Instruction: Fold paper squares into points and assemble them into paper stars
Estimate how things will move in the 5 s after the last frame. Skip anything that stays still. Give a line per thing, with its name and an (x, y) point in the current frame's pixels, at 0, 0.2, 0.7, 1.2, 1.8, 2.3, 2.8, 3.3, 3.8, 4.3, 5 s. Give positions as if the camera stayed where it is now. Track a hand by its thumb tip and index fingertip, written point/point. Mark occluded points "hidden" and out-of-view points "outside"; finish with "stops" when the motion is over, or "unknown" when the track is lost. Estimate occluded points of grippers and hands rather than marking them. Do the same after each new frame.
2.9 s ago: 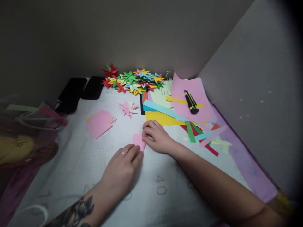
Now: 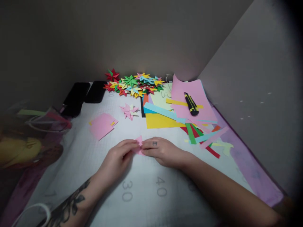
left hand: (132, 151)/(139, 146) (134, 150)/(139, 150) (137, 145)/(138, 149) (137, 146)/(138, 149) (133, 152)/(141, 151) (135, 159)/(143, 153) (132, 164)/(141, 159) (133, 163)/(144, 151) (135, 162)/(143, 154) (135, 162)/(143, 155) (134, 167)/(140, 163)
right hand: (150, 152)/(141, 155) (151, 153)/(143, 158) (153, 151)/(145, 158) (153, 147)/(142, 148) (147, 148)/(146, 151) (149, 147)/(146, 150) (145, 141)/(146, 146) (143, 141)/(144, 144) (143, 141)/(143, 144) (143, 141)/(143, 143) (152, 134)/(151, 131)

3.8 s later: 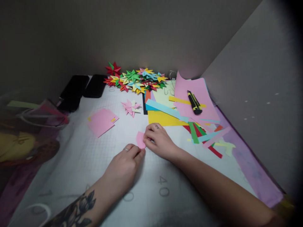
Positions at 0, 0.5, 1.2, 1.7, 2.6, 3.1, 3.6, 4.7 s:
left hand: (137, 160)/(145, 152) (137, 161)/(145, 153) (135, 165)/(141, 162) (135, 166)/(142, 158) (128, 145)/(137, 135) (137, 146)/(140, 147) (139, 144)/(139, 147) (139, 141)/(138, 144)
right hand: (145, 139)/(145, 142) (144, 139)/(144, 141) (154, 131)/(153, 129) (160, 140)/(151, 137) (153, 151)/(143, 149) (151, 151)/(142, 152) (151, 156)/(142, 157) (152, 152)/(142, 157)

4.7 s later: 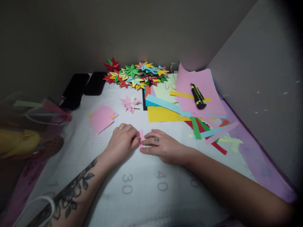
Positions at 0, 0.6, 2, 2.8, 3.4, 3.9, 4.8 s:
small pink folded paper: (141, 139) (141, 139) (137, 144) (153, 119) (147, 124) (147, 123) (155, 132)
left hand: (138, 137)/(137, 140) (138, 137)/(136, 139) (135, 146)/(134, 142) (158, 125)/(148, 114) (155, 126)/(148, 118) (154, 125)/(149, 125) (147, 131)/(155, 133)
right hand: (151, 148)/(140, 152) (150, 149)/(141, 152) (159, 138)/(156, 136) (158, 125)/(158, 124) (157, 127)/(158, 130) (160, 127)/(161, 131) (164, 128)/(159, 130)

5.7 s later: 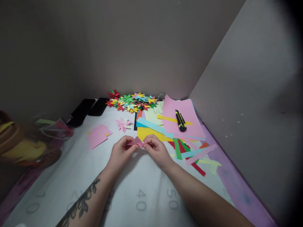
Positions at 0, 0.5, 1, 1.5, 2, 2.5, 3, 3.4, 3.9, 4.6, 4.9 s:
small pink folded paper: (137, 142) (137, 142) (137, 144) (140, 144) (140, 145) (141, 144) (141, 144) (141, 143) (141, 144) (138, 143) (147, 139)
left hand: (138, 145)/(135, 144) (139, 145)/(137, 144) (141, 146)/(139, 146) (137, 143)/(135, 143) (138, 144)/(136, 145) (139, 145)/(137, 145) (138, 146)/(138, 146) (138, 146)/(138, 146) (139, 143)/(137, 145) (138, 144)/(134, 136) (143, 146)/(143, 146)

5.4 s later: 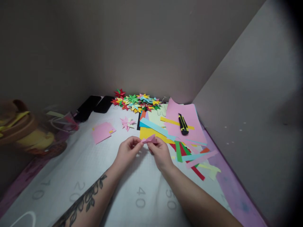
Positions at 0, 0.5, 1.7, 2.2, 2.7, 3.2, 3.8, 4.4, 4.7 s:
small pink folded paper: (150, 139) (149, 139) (149, 139) (151, 140) (153, 139) (147, 134) (143, 140) (140, 148) (142, 149)
left hand: (143, 143)/(142, 144) (142, 145)/(143, 144) (143, 144)/(141, 144) (145, 144)/(141, 144) (145, 146)/(141, 144) (141, 141)/(137, 140) (145, 144)/(141, 136) (142, 147)/(141, 144) (142, 149)/(141, 144)
right hand: (148, 141)/(149, 143) (148, 141)/(149, 143) (147, 143)/(148, 144) (146, 143)/(148, 143) (146, 142)/(148, 139) (158, 134)/(159, 132) (143, 143)/(144, 145) (143, 144)/(145, 142) (144, 140)/(147, 138)

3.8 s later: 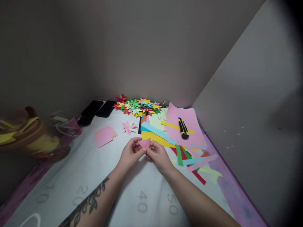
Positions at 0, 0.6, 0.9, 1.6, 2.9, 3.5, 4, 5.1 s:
small pink folded paper: (145, 144) (142, 152) (144, 152) (140, 149) (142, 155) (141, 150) (144, 147) (147, 142)
left hand: (147, 148)/(143, 140) (144, 151)/(142, 148) (143, 153)/(143, 148) (138, 144)/(137, 139) (141, 153)/(141, 142) (136, 148)/(140, 148) (139, 148)/(142, 147) (142, 147)/(137, 146)
right hand: (144, 147)/(146, 149) (145, 148)/(147, 146) (145, 144)/(148, 142) (142, 147)/(142, 146) (144, 148)/(147, 145) (147, 150)/(144, 148) (147, 148)/(147, 147) (148, 144)/(152, 146)

